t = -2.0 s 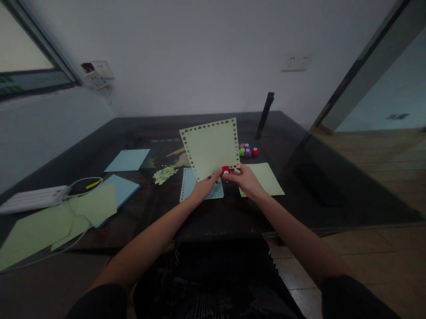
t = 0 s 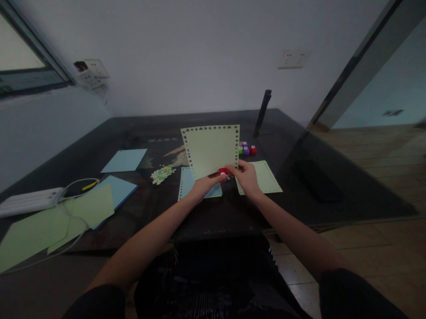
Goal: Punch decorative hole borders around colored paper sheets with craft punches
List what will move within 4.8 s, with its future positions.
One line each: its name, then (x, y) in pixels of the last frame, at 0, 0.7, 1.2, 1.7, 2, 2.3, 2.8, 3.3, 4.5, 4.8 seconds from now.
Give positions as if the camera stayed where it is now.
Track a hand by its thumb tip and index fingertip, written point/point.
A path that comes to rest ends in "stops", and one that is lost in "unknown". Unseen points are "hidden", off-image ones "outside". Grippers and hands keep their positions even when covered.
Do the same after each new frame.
light green paper sheet with punched border: (212, 150) (216, 145) (211, 147) (214, 151) (215, 144) (219, 145) (217, 161) (233, 199) (240, 196) (240, 196)
left hand: (225, 175)/(225, 167) (227, 176)/(227, 167) (228, 177)/(226, 167) (230, 178)/(228, 167) (229, 178)/(226, 164) (228, 178)/(225, 167) (225, 177)/(217, 180) (219, 174)/(221, 166) (223, 181)/(222, 174) (222, 180)/(220, 175)
right hand: (227, 166)/(226, 166) (227, 165)/(227, 166) (227, 165)/(227, 166) (228, 164)/(228, 163) (229, 164)/(228, 163) (229, 165)/(228, 163) (230, 168)/(229, 165) (233, 172)/(227, 169) (232, 177)/(230, 174) (232, 177)/(230, 173)

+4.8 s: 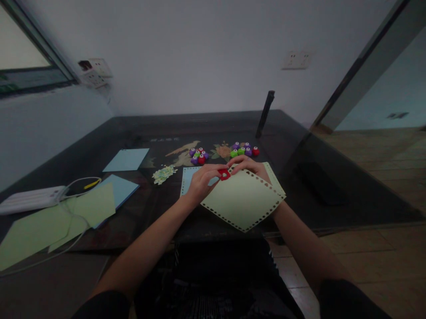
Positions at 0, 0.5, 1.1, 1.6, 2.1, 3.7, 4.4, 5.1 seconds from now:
light green paper sheet with punched border: (243, 198) (241, 200) (243, 201) (241, 202) (242, 202) hidden (283, 159) (264, 141)
red craft punch: (224, 174) (225, 173) (225, 175) (225, 176) (224, 176) (219, 167) (227, 148) hidden
left hand: (225, 182)/(223, 177) (227, 185)/(225, 176) (227, 185)/(226, 177) (225, 185)/(228, 177) (227, 185)/(226, 177) (222, 169)/(221, 164) (230, 148)/(231, 148) (228, 149)/(229, 147)

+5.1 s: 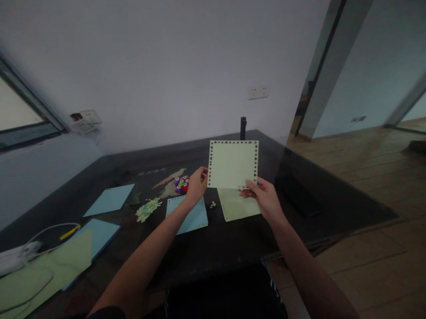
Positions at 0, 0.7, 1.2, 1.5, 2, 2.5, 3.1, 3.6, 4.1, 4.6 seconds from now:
light green paper sheet with punched border: (233, 165) (208, 172) (204, 175) (213, 180) (219, 185) (219, 185) (218, 183) (215, 183) (221, 186) (220, 189)
left hand: (207, 174)/(208, 173) (213, 196)/(214, 193) (211, 196)/(213, 195) (211, 194)/(213, 194) (213, 195)/(214, 194) (211, 196)/(213, 196) (210, 193)/(211, 194) (207, 190)/(209, 191) (213, 198)/(215, 198) (210, 195)/(212, 193)
right hand: (246, 181)/(245, 183) (217, 186)/(218, 186) (215, 189)/(217, 188) (214, 193)/(218, 192) (214, 195)/(216, 195) (214, 195)/(215, 197) (216, 196)/(216, 197) (216, 202)/(214, 205) (226, 179)/(227, 181) (234, 192)/(232, 178)

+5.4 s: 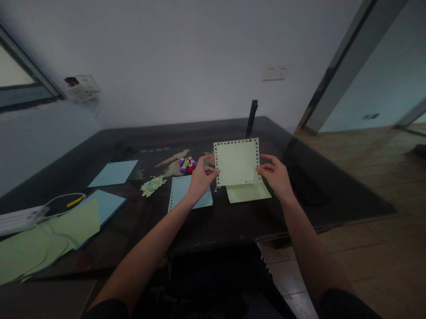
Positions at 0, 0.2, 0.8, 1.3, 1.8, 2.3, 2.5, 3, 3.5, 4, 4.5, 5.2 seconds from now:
light green paper sheet with punched border: (237, 163) (245, 171) (247, 184) (237, 188) stops
light blue paper sheet with punched border: (183, 191) (183, 191) (183, 191) (183, 191) (183, 191) (182, 193) (182, 192) (172, 183) (197, 169) (218, 159) (219, 159) (221, 158)
left hand: (219, 172)/(214, 160) (227, 178)/(225, 167) (229, 186)/(231, 185) (184, 183)/(183, 176) (187, 189)/(182, 176) (183, 186)/(182, 176) (180, 179)/(180, 174) (172, 168)/(172, 168) (193, 176)/(194, 179) (182, 160)/(182, 160) (186, 173)/(184, 167) (185, 168)/(182, 167)
right hand: (256, 169)/(259, 157) (262, 174)/(263, 165) (264, 182)/(264, 177) (208, 174)/(207, 170) (200, 184)/(201, 174) (200, 184)/(200, 172) (201, 183)/(200, 170) (199, 183)/(202, 184) (216, 178)/(218, 178) (226, 173)/(227, 174) stops

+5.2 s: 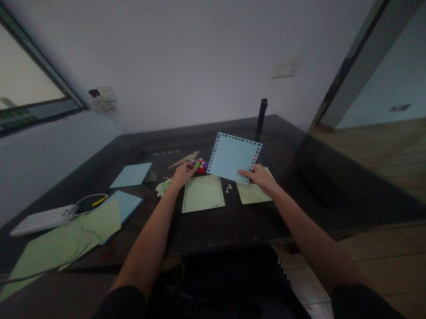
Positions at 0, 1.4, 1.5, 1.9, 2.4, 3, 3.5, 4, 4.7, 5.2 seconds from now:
light blue paper sheet with punched border: (234, 158) (237, 153) (239, 151) (240, 149) (235, 152) (232, 155) stops
red craft punch: (202, 170) (226, 180) stops
left hand: (196, 169)/(193, 168) (225, 177)/(228, 176) (226, 178)/(228, 176) (232, 184)/(231, 179) (233, 183)/(230, 180) (231, 180)/(230, 181) stops

